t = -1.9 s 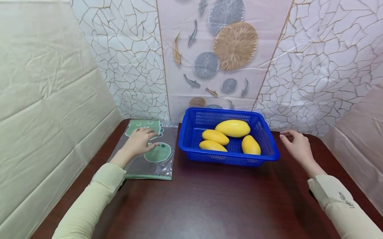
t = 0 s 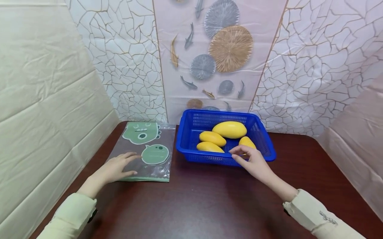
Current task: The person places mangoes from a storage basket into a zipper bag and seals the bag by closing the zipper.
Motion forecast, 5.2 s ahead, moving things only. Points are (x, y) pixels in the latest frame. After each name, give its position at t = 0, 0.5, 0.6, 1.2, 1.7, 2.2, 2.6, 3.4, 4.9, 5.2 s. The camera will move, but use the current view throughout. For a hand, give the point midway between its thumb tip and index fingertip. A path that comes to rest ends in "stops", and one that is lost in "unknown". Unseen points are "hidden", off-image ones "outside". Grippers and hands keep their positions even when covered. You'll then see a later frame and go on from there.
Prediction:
left hand: (143, 164) (136, 167) (134, 167) (130, 172) (129, 175) (126, 176) (125, 168) (124, 165) (128, 163) (129, 162)
right hand: (234, 153) (220, 166) (217, 168) (205, 178) (202, 179) (199, 180) (194, 180) (169, 187) (168, 177) (162, 180)

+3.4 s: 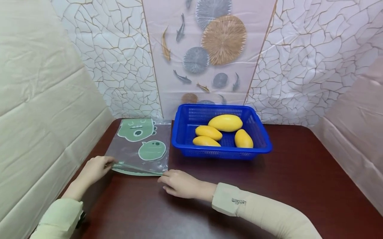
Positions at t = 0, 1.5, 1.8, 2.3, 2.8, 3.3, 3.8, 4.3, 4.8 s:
left hand: (119, 163) (123, 162) (124, 160) (125, 159) (125, 155) (125, 154) stops
right hand: (165, 184) (164, 173) (158, 177) (161, 161) (158, 155) (158, 160) (158, 165) (161, 170) (172, 171)

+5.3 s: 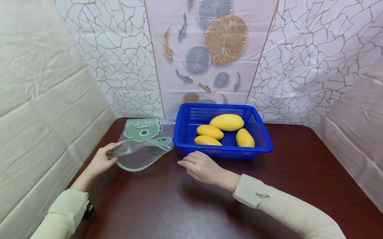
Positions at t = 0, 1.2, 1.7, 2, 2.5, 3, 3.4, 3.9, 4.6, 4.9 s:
right hand: (185, 163) (210, 139) (218, 135) (225, 131) (237, 128) (243, 126) (245, 127) (247, 131) (247, 135) (247, 135)

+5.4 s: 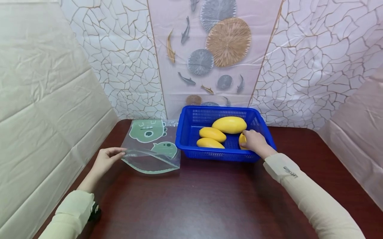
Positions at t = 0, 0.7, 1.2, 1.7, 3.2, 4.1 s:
yellow mango: (246, 141) (244, 141) (241, 140) (241, 140) (238, 139) (231, 136)
right hand: (245, 139) (243, 140) (241, 139) (240, 139) (238, 137) (231, 133)

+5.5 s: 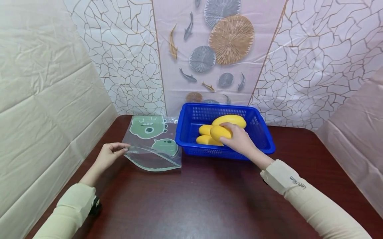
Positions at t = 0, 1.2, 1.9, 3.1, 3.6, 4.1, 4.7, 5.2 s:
yellow mango: (221, 133) (202, 136) (181, 149) (159, 166) (158, 167) (158, 169) (158, 169) (156, 165)
right hand: (223, 131) (205, 133) (184, 146) (162, 163) (160, 166) (160, 170) (162, 172) (160, 167)

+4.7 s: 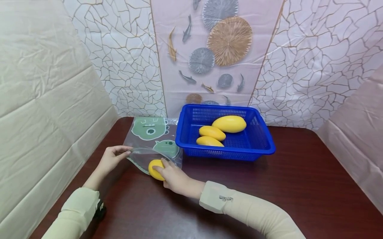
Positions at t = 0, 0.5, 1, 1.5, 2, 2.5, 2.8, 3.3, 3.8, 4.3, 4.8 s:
yellow mango: (158, 170) (156, 166) (154, 162) (153, 158) (153, 152) (154, 144) stops
right hand: (163, 173) (161, 168) (156, 166) (155, 163) (153, 158) (155, 151) (157, 150) (155, 156) (157, 161) (160, 167) (160, 174)

